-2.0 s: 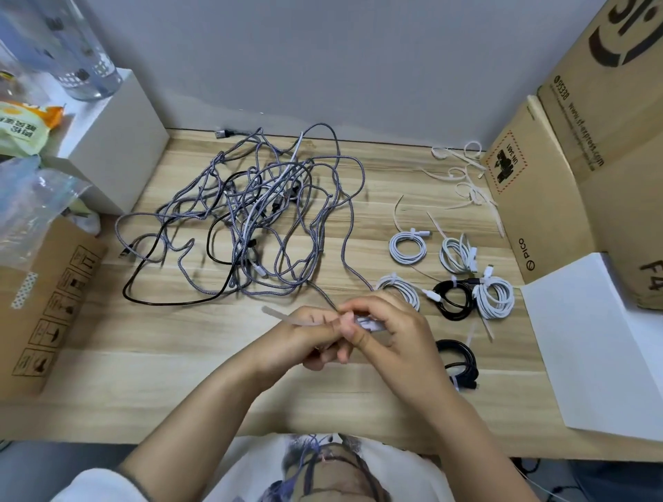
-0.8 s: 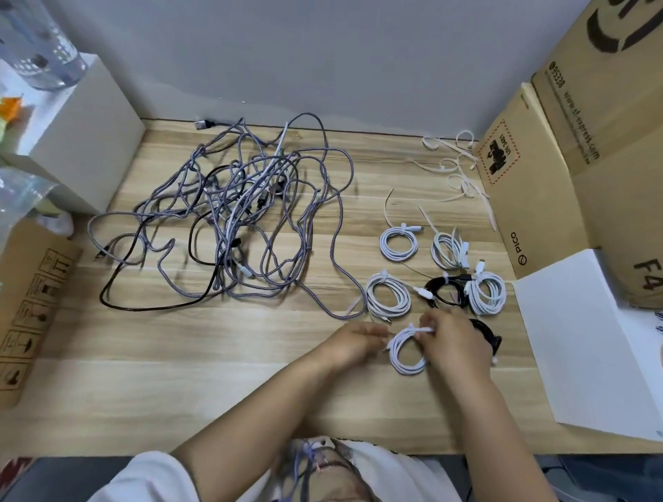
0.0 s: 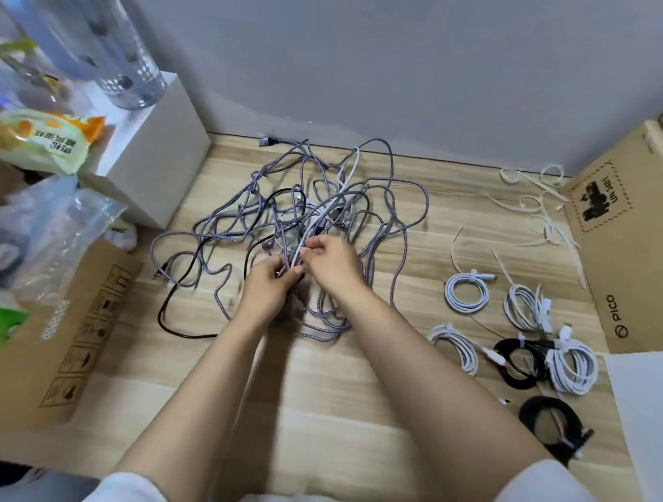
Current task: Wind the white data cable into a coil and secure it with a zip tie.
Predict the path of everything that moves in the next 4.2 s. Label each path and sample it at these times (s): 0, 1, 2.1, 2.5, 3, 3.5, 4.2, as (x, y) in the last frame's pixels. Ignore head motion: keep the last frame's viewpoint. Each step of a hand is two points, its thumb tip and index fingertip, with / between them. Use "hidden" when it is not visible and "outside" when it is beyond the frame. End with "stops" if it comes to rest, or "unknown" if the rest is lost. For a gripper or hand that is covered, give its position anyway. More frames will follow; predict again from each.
white data cable: (314, 228) (365, 211) (364, 242) (334, 260) (343, 279) (397, 233) (437, 221)
tangle of gray and black cables: (295, 228) (296, 236) (288, 252) (286, 251) (281, 253) (284, 249) (272, 248)
left hand: (305, 267)/(295, 279) (311, 237)/(312, 235) (348, 215)/(354, 220) (358, 201)/(365, 208) (352, 209)/(347, 208) (361, 202)/(370, 211) (365, 358)/(366, 317)
right hand: (301, 248)/(302, 244) (376, 217)/(379, 248) (349, 234)/(367, 256) (353, 237)/(374, 259) (335, 235)/(349, 260) (375, 223)/(386, 256) (413, 186)/(382, 224)

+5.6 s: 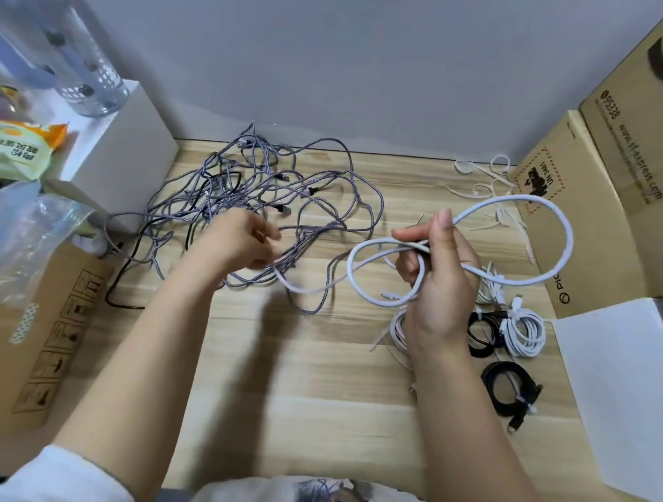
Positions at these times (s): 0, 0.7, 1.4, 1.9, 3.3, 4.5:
white data cable: (440, 252) (404, 309) (324, 388) (346, 392) (360, 387) (334, 343)
tangle of gray and black cables: (249, 202) (246, 279) stops
left hand: (278, 253)/(281, 243) (310, 288)/(336, 293) (348, 305)/(332, 341) (361, 274)/(403, 284) (346, 290)/(329, 334) (296, 244)/(317, 225)
right hand: (438, 209)/(397, 240) (402, 277)/(394, 294) (355, 310)/(366, 294) (346, 317)/(330, 333) (365, 323)/(356, 374) (343, 362)/(310, 362)

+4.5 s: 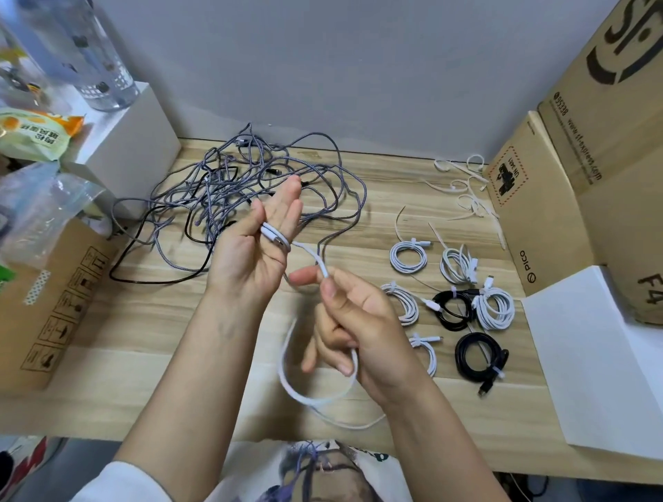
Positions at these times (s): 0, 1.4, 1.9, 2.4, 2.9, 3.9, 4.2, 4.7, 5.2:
white data cable: (311, 279) (328, 277) (326, 278) (329, 275) (320, 253) (297, 243) (308, 254) (351, 305) (339, 309)
left hand: (281, 201)/(300, 190) (329, 203)/(368, 183) (349, 246)/(354, 224) (335, 264)/(348, 317) (349, 229)/(361, 213) (294, 188)/(345, 199) (317, 217)/(348, 218) (368, 255)/(344, 327) (387, 264)/(338, 340)
right hand: (314, 280)/(288, 282) (324, 274)/(317, 301) (331, 302)/(333, 325) (347, 256)/(345, 281) (305, 293)/(306, 323) (332, 283)/(315, 289) (309, 302)/(321, 325) (321, 304)/(357, 284) (369, 283)/(318, 322)

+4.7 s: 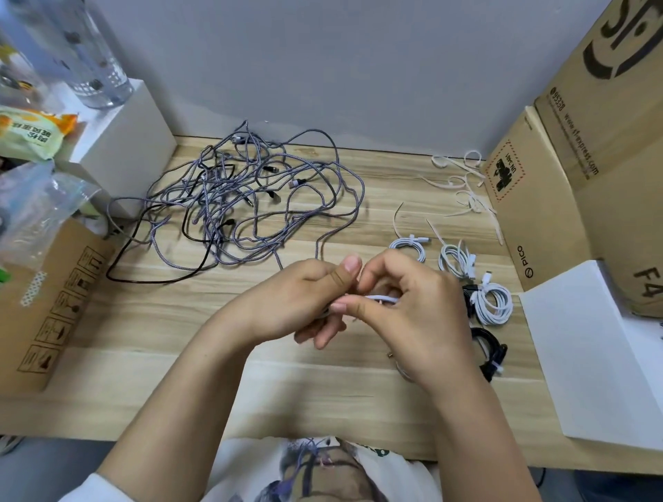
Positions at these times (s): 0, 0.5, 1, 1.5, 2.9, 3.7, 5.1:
white data cable: (352, 302) (342, 307) (352, 211) (343, 176) (324, 197) (338, 254) (361, 254)
white zip tie: (449, 183) (449, 183) (449, 183) (445, 183) (344, 168) (366, 253) (374, 275)
left hand: (369, 252)/(345, 324) (389, 261)/(341, 338) (355, 183)/(363, 219) (335, 160)/(336, 183) (345, 185)/(333, 203) (368, 256)/(363, 263) (386, 266)/(360, 253)
right hand: (322, 302)/(358, 281) (372, 279)/(320, 319) (352, 149)/(356, 215) (432, 188)/(437, 180) (350, 210)/(355, 183) (376, 255)/(378, 244) (359, 268)/(389, 300)

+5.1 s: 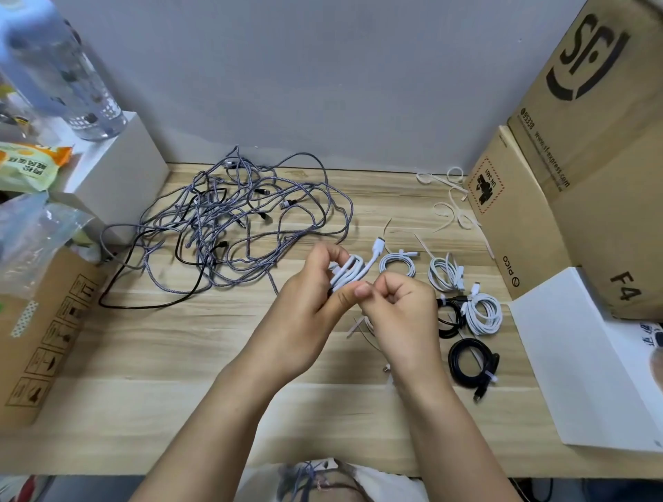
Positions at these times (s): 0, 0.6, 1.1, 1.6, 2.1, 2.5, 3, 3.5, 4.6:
white data cable: (349, 271) (331, 262) (327, 262) (334, 265) (339, 266) (337, 265) (340, 266) (351, 285) (337, 302)
white zip tie: (363, 291) (375, 326) (388, 264) (368, 280) (348, 285) (346, 284) (344, 282) (355, 295) (362, 283)
left hand: (374, 281)/(349, 270) (342, 251)/(344, 286) (339, 248)/(337, 287) (347, 258)/(335, 290) (354, 260)/(334, 290) (356, 257)/(333, 290) (353, 265)/(339, 294) (361, 286)/(352, 303) (339, 285)/(338, 316)
right hand: (348, 284)/(378, 315) (344, 286)/(349, 278) (400, 276)/(376, 319) (374, 266)/(385, 325) (355, 282)/(371, 336) (350, 280)/(365, 334) (345, 278)/(356, 331) (356, 275)/(372, 308) (401, 201)/(388, 218)

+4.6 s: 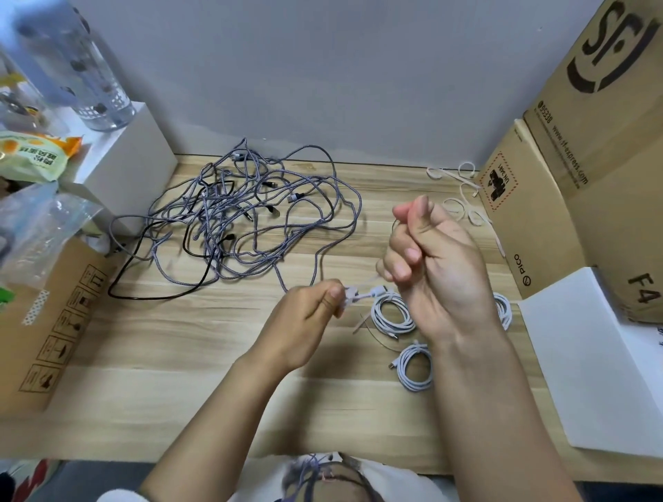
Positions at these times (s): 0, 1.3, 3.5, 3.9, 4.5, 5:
white data cable: (345, 298) (347, 274) hidden (350, 318) (349, 297) (393, 303)
white zip tie: (371, 279) (374, 264) hidden (343, 308) (356, 283) (375, 269)
left hand: (347, 281)/(345, 312) (374, 281)/(341, 299) unknown
right hand: (413, 196)/(399, 214) (386, 261)/(402, 258) unknown

